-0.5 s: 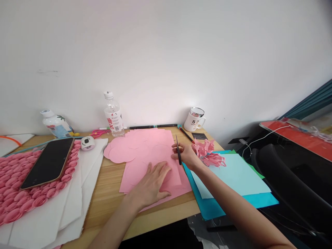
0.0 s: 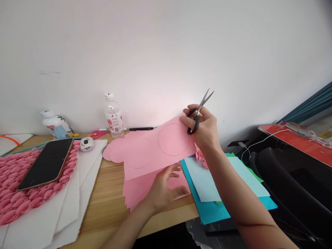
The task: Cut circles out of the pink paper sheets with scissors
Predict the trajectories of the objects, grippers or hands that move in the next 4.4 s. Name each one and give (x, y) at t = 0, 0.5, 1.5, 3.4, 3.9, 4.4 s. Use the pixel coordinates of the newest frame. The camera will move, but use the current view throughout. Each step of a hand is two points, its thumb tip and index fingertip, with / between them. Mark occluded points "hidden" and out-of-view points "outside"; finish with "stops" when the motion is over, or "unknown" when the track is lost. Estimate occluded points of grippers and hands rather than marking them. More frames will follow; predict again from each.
black-handled scissors: (198, 113) (209, 124) (164, 161) (166, 152) stops
pink sheet with drawn circles: (157, 147) (156, 136) (125, 132) hidden hidden (141, 149)
right hand: (182, 118)/(188, 109) (194, 125)/(202, 119) (155, 167)/(156, 160) (156, 154)/(165, 154) (156, 154)/(164, 154) (156, 152)/(163, 154)

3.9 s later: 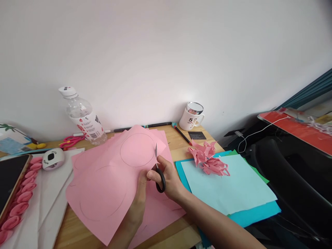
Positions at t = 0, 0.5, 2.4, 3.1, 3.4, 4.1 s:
pink sheet with drawn circles: hidden (118, 177) hidden (107, 177) (106, 175) (105, 174)
right hand: (144, 175)/(155, 171) (143, 173)/(153, 170) (146, 170)/(153, 171) (141, 177)/(149, 171) (142, 176)/(149, 172) (142, 174)/(148, 179)

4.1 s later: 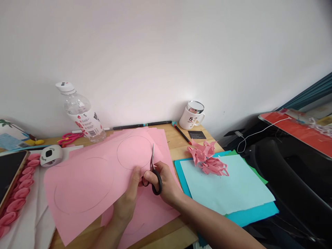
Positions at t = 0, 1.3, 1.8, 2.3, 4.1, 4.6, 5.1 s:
pink sheet with drawn circles: (103, 172) (98, 171) (98, 168) (94, 171) hidden (92, 169) (94, 164)
left hand: (141, 168)/(144, 179) (141, 167)/(142, 179) (137, 167)/(141, 173) (139, 166)/(139, 170) unknown
right hand: (140, 173)/(146, 178) (139, 177)/(147, 170) (138, 176)/(148, 170) (136, 184)/(148, 172) (137, 180)/(145, 166) (136, 184)/(144, 166) (138, 182)/(145, 162)

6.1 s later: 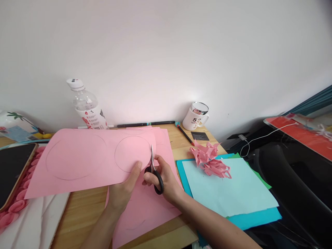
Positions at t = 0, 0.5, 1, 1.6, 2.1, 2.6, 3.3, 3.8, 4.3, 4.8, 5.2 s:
black-handled scissors: (154, 169) (152, 171) (154, 169) (154, 169) (154, 169) (150, 175) (155, 169) stops
pink sheet with drawn circles: (100, 155) (99, 151) (100, 150) (101, 150) (101, 148) (96, 157) (110, 147) (110, 147) (109, 147) (111, 144) (114, 145)
left hand: (139, 163)/(130, 154) (136, 162)/(132, 159) (139, 164)/(134, 158) (139, 163)/(133, 156) (138, 161)/(133, 154) (141, 164)/(139, 163) (144, 164)/(145, 162) (143, 165)/(140, 155) (142, 165)/(139, 154) (140, 162)/(140, 162) (142, 164)/(133, 151)
right hand: (142, 174)/(148, 160) (139, 178)/(147, 162) (142, 179)/(148, 158) (141, 175)/(148, 158) (141, 176)/(149, 158) (137, 182)/(144, 163) (142, 179)/(148, 158) (141, 179)/(148, 157) (141, 176)/(149, 158) (139, 176)/(149, 161) (141, 178)/(149, 159)

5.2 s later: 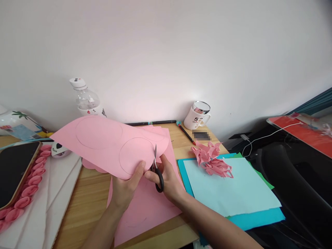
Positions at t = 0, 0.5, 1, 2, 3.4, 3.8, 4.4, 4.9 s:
left hand: (143, 162)/(135, 150) (142, 161)/(132, 146) stops
right hand: (142, 176)/(151, 158) (142, 181)/(149, 158) (142, 179)/(150, 159) (142, 175)/(149, 156) (139, 185)/(144, 165) (139, 183)/(143, 164) (138, 183)/(148, 164) (138, 182)/(147, 162)

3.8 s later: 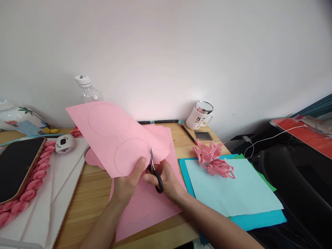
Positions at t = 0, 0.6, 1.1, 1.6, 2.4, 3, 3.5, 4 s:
pink sheet with drawn circles: (118, 137) (118, 136) (118, 135) (119, 134) (124, 138) (126, 137) (125, 138) hidden
right hand: (141, 180)/(146, 162) (140, 180)/(150, 162) (140, 179)/(149, 160) (141, 179)/(147, 164) (142, 179)/(153, 173) (142, 177)/(150, 170) (142, 176)/(147, 168) (141, 186)/(147, 174)

